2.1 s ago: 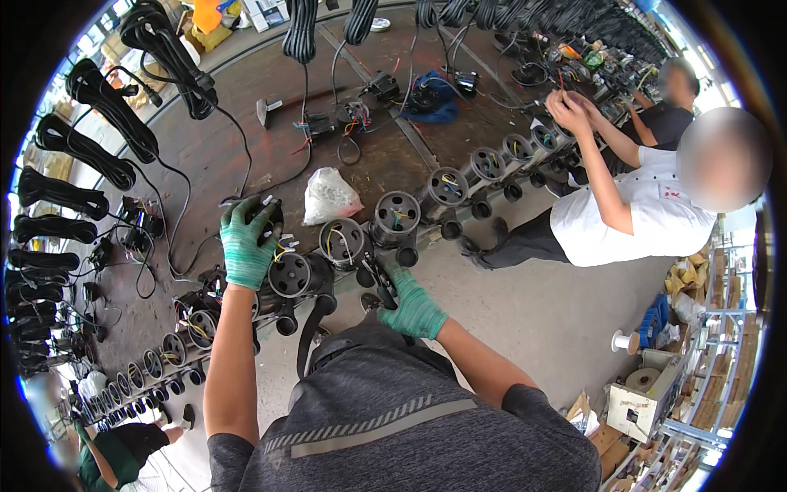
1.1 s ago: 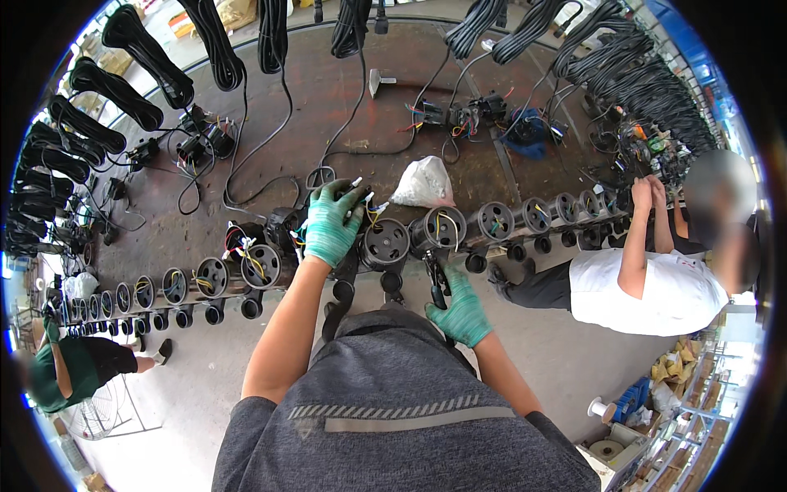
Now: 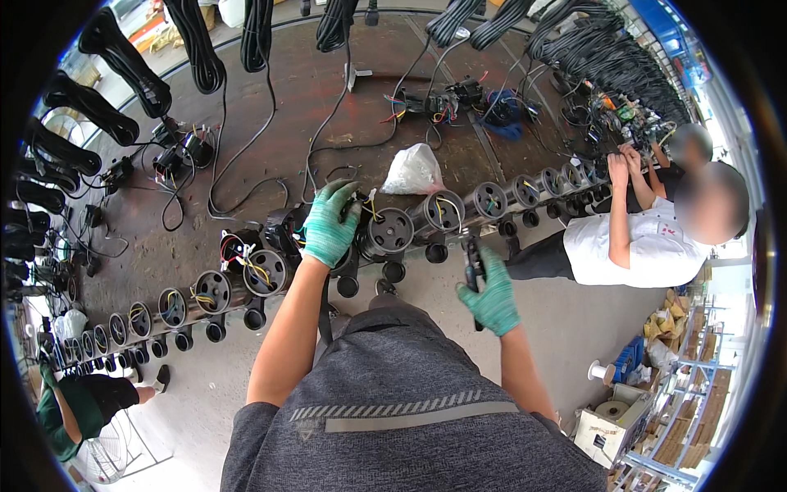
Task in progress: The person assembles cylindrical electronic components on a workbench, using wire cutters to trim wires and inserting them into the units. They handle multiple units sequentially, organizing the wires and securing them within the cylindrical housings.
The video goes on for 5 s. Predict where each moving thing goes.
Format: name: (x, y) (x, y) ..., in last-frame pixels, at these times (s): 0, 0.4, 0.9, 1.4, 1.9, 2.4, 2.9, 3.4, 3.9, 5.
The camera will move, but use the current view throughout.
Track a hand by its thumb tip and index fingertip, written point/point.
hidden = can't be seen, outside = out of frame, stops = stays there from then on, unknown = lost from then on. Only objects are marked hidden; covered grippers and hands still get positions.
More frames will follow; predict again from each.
crimping pliers with dark green handles: (473, 264) (557, 239) (492, 210) (506, 205) (494, 223) (466, 240) (456, 246) (450, 250) (446, 256) (497, 225)
left hand: (356, 207)/(354, 185) (348, 204)/(350, 185) (321, 221)/(322, 206) (319, 224)/(318, 209) (335, 221)/(334, 210) (347, 219)/(348, 207) (367, 220)/(366, 205) (386, 220)/(384, 203) (384, 226)/(383, 207) (353, 225)/(356, 213)
right hand: (459, 287)/(480, 245) (542, 259)/(552, 217) (488, 235)/(479, 204) (498, 226)/(490, 194) (487, 244)/(483, 213) (463, 261)/(465, 227) (462, 261)/(457, 229) (462, 271)/(453, 236) (456, 273)/(446, 245) (497, 242)/(501, 221)

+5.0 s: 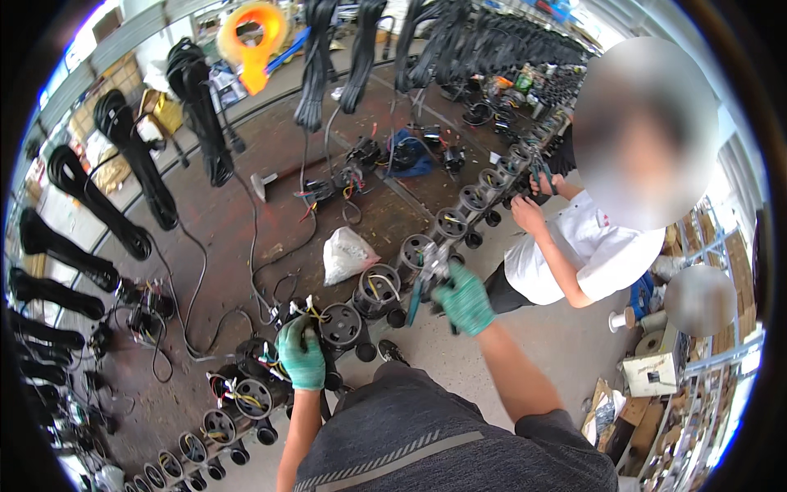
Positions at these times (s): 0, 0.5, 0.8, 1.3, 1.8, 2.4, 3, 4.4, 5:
crimping pliers with dark green handles: (429, 276) (438, 264) (481, 209) (471, 206) (482, 194) stops
plastic bag of white connectors: (348, 256) (348, 256) (348, 256) (348, 256) (350, 252) (405, 225) stops
black pump cap with colored wires: (317, 191) (317, 191) (317, 191) (317, 191) (317, 191) (317, 191) (317, 191) (287, 249) (310, 227)
left hand: (309, 330)/(306, 318) (295, 334)/(294, 324) (289, 339)/(285, 330) (291, 333)/(283, 325) (297, 331)/(288, 322) (305, 328)/(298, 320) (312, 333)/(302, 325) (319, 324)/(307, 322) (316, 323)/(308, 323)
right hand: (439, 289)/(434, 268) (444, 279)/(435, 262) (484, 214)/(480, 203) (472, 212)/(469, 199) (389, 240)/(364, 246) (427, 215)/(425, 214) (308, 238)/(307, 241) (314, 228)/(300, 217) (316, 220)/(296, 217)

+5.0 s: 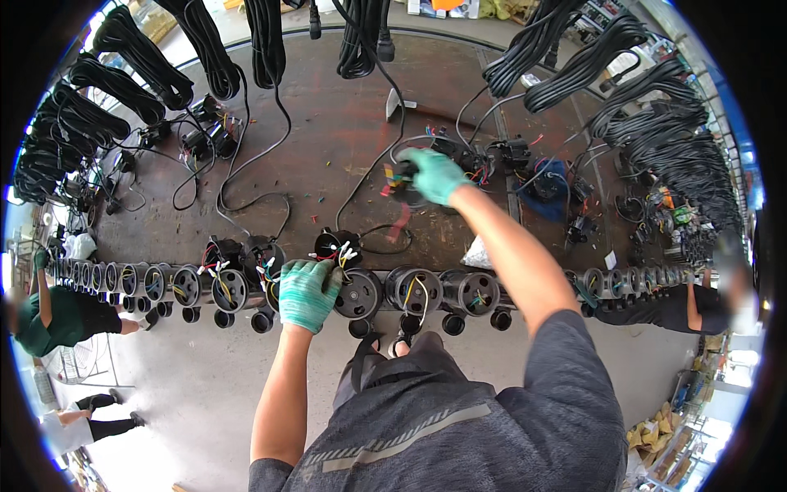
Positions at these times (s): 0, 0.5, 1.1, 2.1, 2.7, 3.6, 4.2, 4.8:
black pump cap with colored wires: (407, 180) (554, 286) (577, 272) (530, 262) (449, 278) (431, 261) (423, 278) (395, 283)
left hand: (337, 271)/(331, 264) (338, 270)/(332, 256) (309, 234)/(311, 219) (290, 201)/(286, 184) (435, 305)/(429, 251) (422, 273)/(420, 229) (405, 275)/(428, 246) (369, 298)/(388, 246)
right hand: (417, 178)/(401, 159) (572, 288)/(575, 249) (589, 283)/(587, 251) (553, 270)/(556, 241) (463, 258)/(462, 240) (439, 260)/(443, 241) (451, 275)/(455, 261) (537, 231)/(529, 250)

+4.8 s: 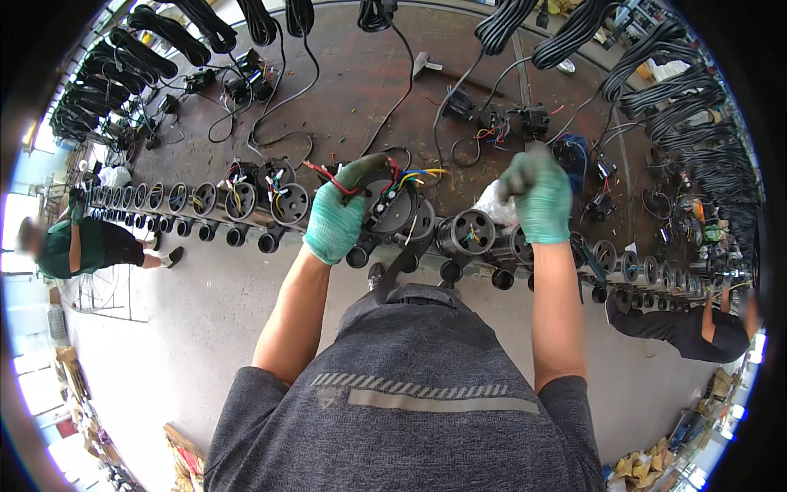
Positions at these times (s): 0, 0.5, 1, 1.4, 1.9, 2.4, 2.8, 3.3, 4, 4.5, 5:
black pump cap with colored wires: (387, 203) (398, 212) (390, 209) (391, 208) (396, 207) (407, 212) (405, 221) (404, 218) (412, 215) stops
left hand: (358, 210)/(380, 161) (378, 203)/(394, 162) (363, 216)/(381, 166) (370, 209)/(383, 164) (374, 204)/(383, 167) (389, 205)/(402, 176) (392, 209)/(404, 191) (378, 204)/(388, 172) (405, 216)/(415, 198) (403, 209)/(407, 196) (403, 208)/(407, 195)
right hand: (525, 157)/(519, 180) (403, 181)/(410, 169) (447, 154)/(445, 136) (441, 181)/(435, 168) (446, 192)/(441, 174) (448, 202)/(450, 187) (386, 196)/(392, 179) (419, 229)/(429, 227) (444, 205)/(435, 189) (431, 218)/(433, 209) (425, 205)/(425, 197)

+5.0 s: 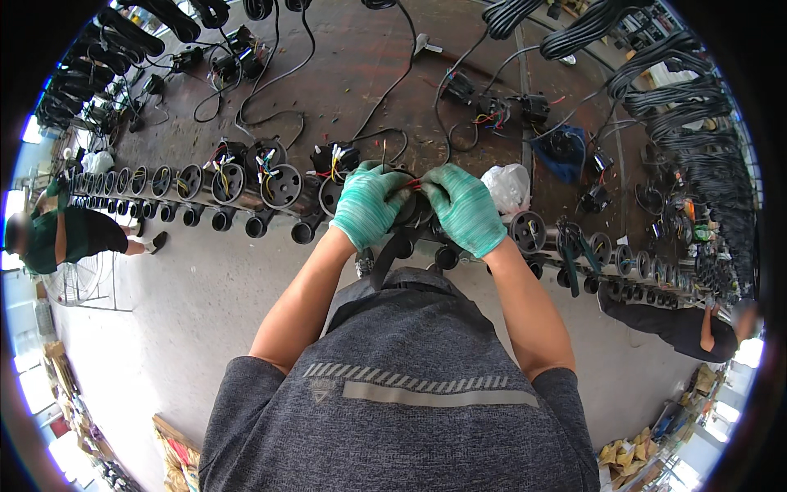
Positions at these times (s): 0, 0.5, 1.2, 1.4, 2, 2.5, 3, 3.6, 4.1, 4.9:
left hand: (401, 191)/(406, 178) (399, 185)/(401, 173) (395, 183)/(399, 171) (394, 180)/(397, 166) (402, 198)/(412, 182) stops
right hand: (427, 189)/(427, 181) (430, 196)/(431, 185) (418, 181)/(414, 171) (418, 204)/(412, 196) (432, 206)/(420, 195) (429, 197)/(425, 187) (427, 194)/(429, 185) (429, 193)/(427, 202) (430, 200)/(429, 190) (425, 201)/(425, 208)

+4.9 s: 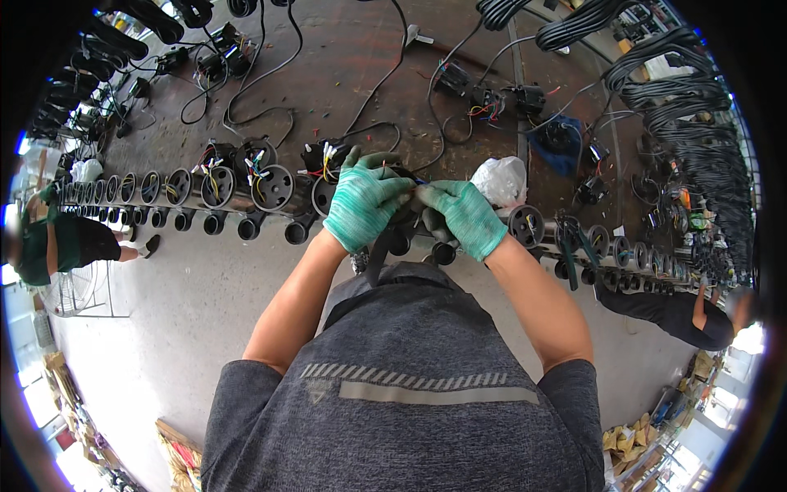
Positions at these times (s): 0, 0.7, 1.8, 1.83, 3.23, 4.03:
crimping pliers with dark green handles: (572, 245) (572, 245) (572, 245) (572, 245) (572, 245) (439, 207)
right hand: (423, 198)/(422, 206) (427, 183)/(428, 175) (501, 166)/(512, 170) (497, 168)/(509, 172) (551, 215)/(569, 185) (446, 241)/(447, 186)

